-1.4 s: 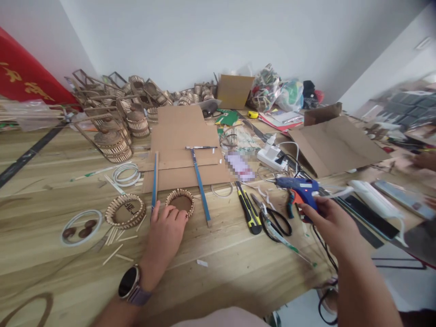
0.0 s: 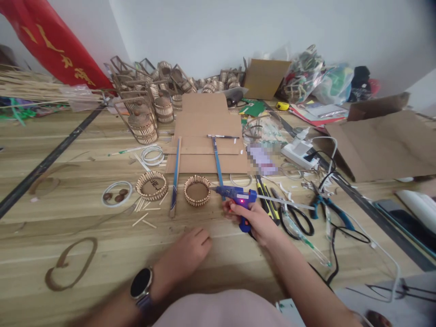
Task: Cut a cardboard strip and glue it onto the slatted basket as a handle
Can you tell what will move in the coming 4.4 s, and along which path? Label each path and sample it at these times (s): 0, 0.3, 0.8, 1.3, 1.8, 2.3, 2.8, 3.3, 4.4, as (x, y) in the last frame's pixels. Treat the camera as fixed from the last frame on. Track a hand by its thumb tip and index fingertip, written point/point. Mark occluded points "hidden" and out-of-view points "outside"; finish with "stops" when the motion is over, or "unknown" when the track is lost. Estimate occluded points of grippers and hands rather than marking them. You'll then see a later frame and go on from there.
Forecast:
blue hot glue gun: (240, 199) (253, 198) (236, 186) (239, 189) (242, 188) (246, 189) (240, 190) (241, 190) (243, 206)
round slatted basket: (198, 190) (198, 190) (198, 188) (204, 198) (205, 191) (207, 200) (211, 200) (211, 194) (201, 185)
long blue metal strip: (219, 170) (219, 165) (212, 164) (216, 165) stops
left hand: (206, 242)/(204, 249) (171, 226)/(171, 229) (198, 201)/(199, 200) (200, 211)/(196, 181) (206, 206)/(187, 176) (214, 222)/(200, 185) (211, 207)/(205, 212) (209, 197)/(209, 199) (186, 192)/(199, 188)
right hand: (229, 205)/(228, 204) (240, 201)/(238, 197) (229, 190)/(228, 191) (232, 195)/(229, 196) (238, 192)/(235, 196) (244, 191)/(240, 195) (239, 195)/(235, 198) (238, 195)/(234, 198) (237, 215)/(236, 211)

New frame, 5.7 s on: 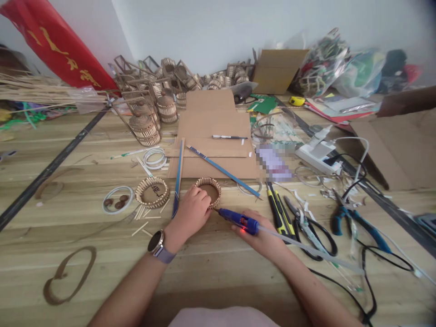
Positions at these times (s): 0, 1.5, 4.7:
left hand: (209, 207)/(208, 210) (208, 208)/(208, 209) (292, 264)/(299, 309)

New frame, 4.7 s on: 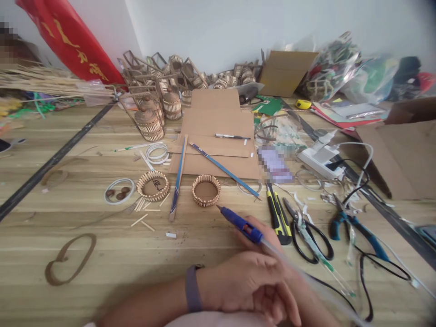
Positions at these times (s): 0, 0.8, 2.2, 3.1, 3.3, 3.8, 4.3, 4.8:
left hand: (286, 262)/(290, 305) (210, 207)/(208, 200) (210, 201)/(206, 204) stops

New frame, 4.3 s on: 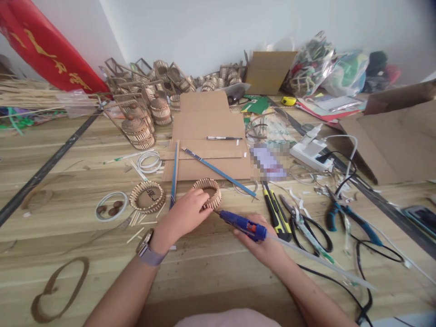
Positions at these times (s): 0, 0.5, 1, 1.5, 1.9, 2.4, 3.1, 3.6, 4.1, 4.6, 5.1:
right hand: (235, 228)/(238, 231) (234, 229)/(239, 232) (234, 229)/(240, 233) (234, 228)/(243, 235) (234, 228)/(242, 234) (235, 228)/(239, 232) (235, 228)/(247, 237) (236, 228)/(248, 236) (236, 228)/(247, 236) (236, 229)/(248, 237) (237, 231)/(244, 235)

